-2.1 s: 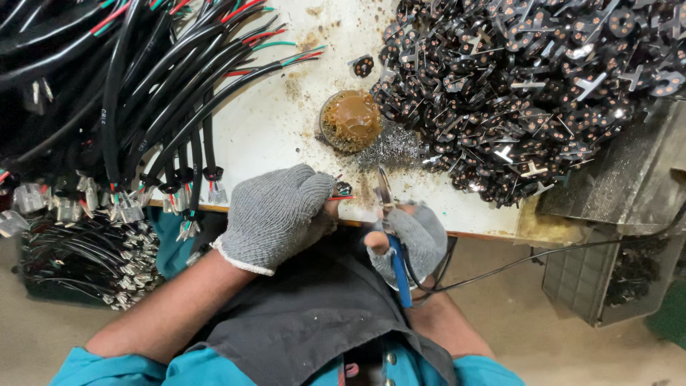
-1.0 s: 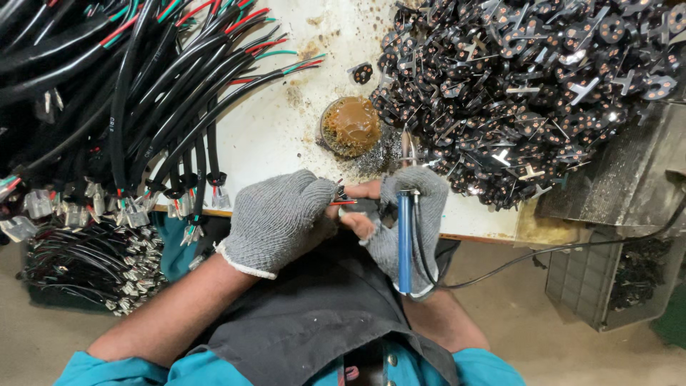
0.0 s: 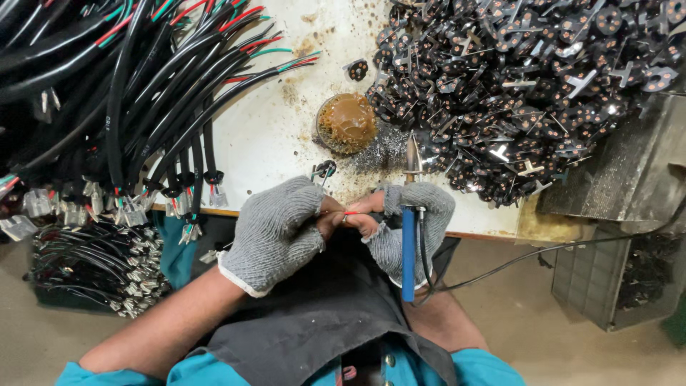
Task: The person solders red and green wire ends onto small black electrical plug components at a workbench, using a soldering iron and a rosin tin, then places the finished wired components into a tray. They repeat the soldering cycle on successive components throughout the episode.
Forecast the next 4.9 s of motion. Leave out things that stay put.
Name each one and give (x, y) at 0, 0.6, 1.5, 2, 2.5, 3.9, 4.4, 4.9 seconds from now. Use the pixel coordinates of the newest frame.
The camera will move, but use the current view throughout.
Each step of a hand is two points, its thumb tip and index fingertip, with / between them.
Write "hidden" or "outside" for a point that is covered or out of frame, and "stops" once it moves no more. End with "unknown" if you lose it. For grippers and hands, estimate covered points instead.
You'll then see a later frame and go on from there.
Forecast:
blue-handled soldering iron: (409, 218) (410, 219) (418, 217) (418, 227) (416, 217) (403, 231) (388, 222) (385, 221)
black cable with red and green wires: (328, 213) (321, 220) (284, 133) (291, 154) (294, 141) (310, 233) (324, 207) (328, 204)
small black round plug component: (326, 169) (322, 172) (282, 80) (290, 96) (293, 89) (361, 213) (342, 200) (341, 198)
left hand: (333, 222)/(334, 216) (341, 223)/(327, 218) (311, 135)/(299, 134) (316, 155)/(303, 154) (317, 146)/(305, 143) (325, 259)/(327, 255) (330, 220)/(322, 209) (334, 211)/(326, 203)
right hand: (347, 216)/(354, 214) (355, 219)/(404, 199) (358, 214)/(377, 206) (365, 217)/(411, 207) (366, 210)/(369, 210) (337, 221)/(351, 193) (343, 210)/(354, 190) (343, 212)/(355, 196)

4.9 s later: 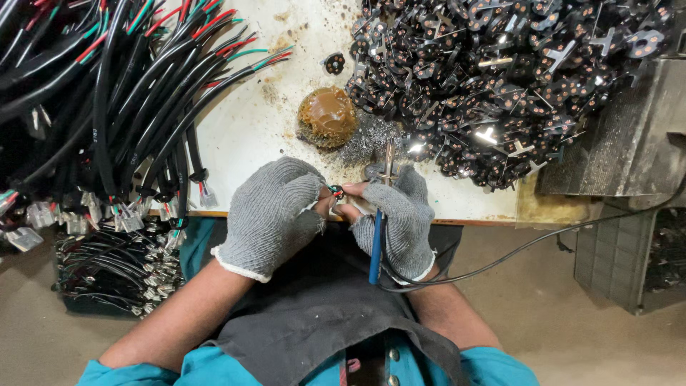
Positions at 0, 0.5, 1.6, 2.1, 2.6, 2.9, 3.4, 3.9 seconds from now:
blue-handled soldering iron: (381, 212) (389, 231) (380, 254) (388, 255) (378, 256) (378, 255) (463, 202) (448, 198)
right hand: (339, 206)/(349, 190) (350, 250)/(365, 203) (364, 247)/(362, 230) (366, 248)/(365, 228) (361, 244)/(358, 235) (359, 245)/(357, 234) (443, 185)/(469, 168) (414, 174)/(426, 179)

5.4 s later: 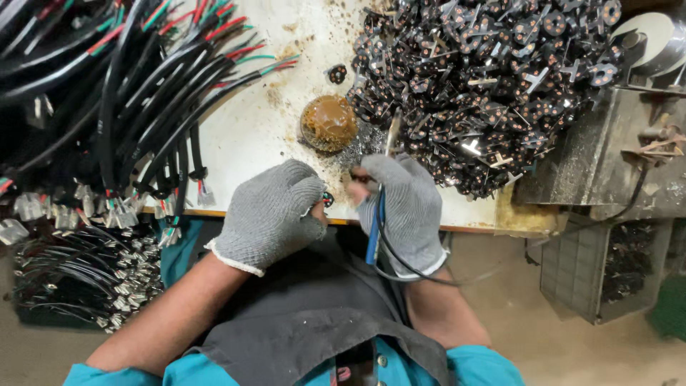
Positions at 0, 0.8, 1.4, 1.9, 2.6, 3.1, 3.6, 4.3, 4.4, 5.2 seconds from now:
blue-handled soldering iron: (382, 191) (383, 219) (380, 221) (392, 212) (377, 211) (373, 211) stops
black cable with red and green wires: (317, 199) (321, 193) (323, 202) (300, 155) outside stops
small black round plug component: (326, 198) (333, 194) (338, 203) (365, 89) hidden hidden hidden hidden hidden hidden
small black round plug component: (357, 175) (350, 182) (350, 182) (351, 184) (338, 190) stops
left hand: (317, 201)/(314, 198) (323, 202)/(314, 199) (326, 208)/(320, 201) (288, 163)/(303, 139) (231, 221)/(243, 207) (230, 211)/(218, 200) (253, 131)/(239, 118) (274, 124)/(260, 109) (276, 125)/(261, 110) (280, 126)/(265, 109)
right hand: (350, 192)/(361, 170) (343, 197)/(363, 205) (327, 222)/(341, 192) (362, 195)/(362, 178) (338, 202)/(358, 194) (333, 204)/(347, 186) stops

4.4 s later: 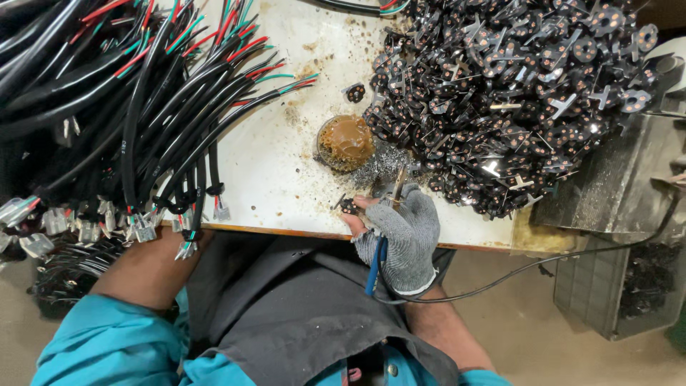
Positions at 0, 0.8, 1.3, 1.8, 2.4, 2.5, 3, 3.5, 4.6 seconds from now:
left hand: (291, 139)/(278, 123) (296, 139)/(282, 122) (286, 142)/(273, 125) (293, 136)/(278, 118) (285, 131)/(269, 111) (281, 132)/(265, 112) (272, 127)/(253, 107) (257, 124)/(237, 104) (126, 266)/(106, 269)

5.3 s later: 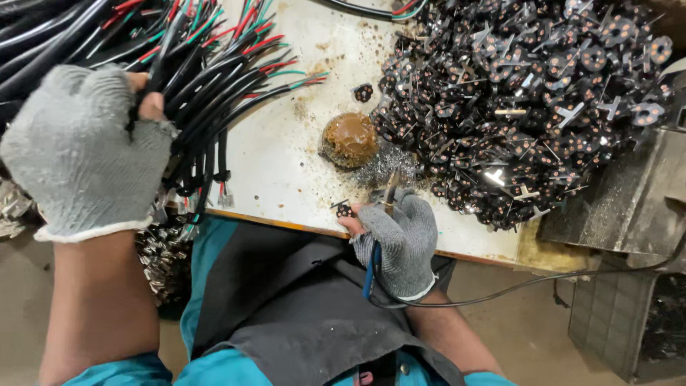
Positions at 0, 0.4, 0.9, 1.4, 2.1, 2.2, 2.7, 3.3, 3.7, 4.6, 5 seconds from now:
blue-handled soldering iron: (379, 236) (439, 253) (423, 260) (427, 274) (426, 247) (428, 248) (411, 242) (400, 231) (390, 234) (401, 269) (388, 277)
black cable with red and green wires: (150, 91) (283, 236) (322, 250) (345, 245) (340, 234) (342, 235) (332, 241) (289, 166) (291, 159) (319, 226) (326, 228)
left hand: (149, 119)/(136, 105) (288, 247)/(295, 233) (340, 277)/(344, 246) (349, 253)/(349, 246) (355, 249)/(350, 237) (357, 249)/(353, 239) (334, 256)/(341, 237) (316, 167)/(297, 170) (323, 159)/(308, 157) (318, 238)/(329, 224) (327, 238)/(331, 225)
right hand: (340, 218)/(361, 212) (372, 248)/(391, 233) (366, 250)/(367, 243) (365, 256)/(373, 250) (368, 244)/(377, 235) (368, 241)/(374, 236) (370, 245)/(417, 225) (355, 218)/(374, 211) (345, 217)/(374, 211) (371, 274)/(385, 232) (361, 267)/(372, 254)

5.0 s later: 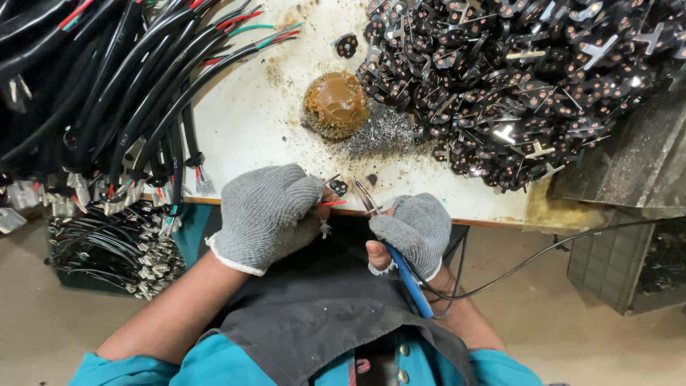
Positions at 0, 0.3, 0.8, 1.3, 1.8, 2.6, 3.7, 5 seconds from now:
blue-handled soldering iron: (391, 249) (388, 251) (382, 254) (398, 252) (382, 254) (383, 254) (406, 255) (407, 202)
right hand: (363, 241)/(373, 226) (363, 238)/(364, 222) (364, 247)/(362, 235) (371, 237)/(373, 224) (358, 230)/(371, 254) (360, 241)/(371, 252) (380, 248)/(381, 228) (365, 197)/(396, 174)

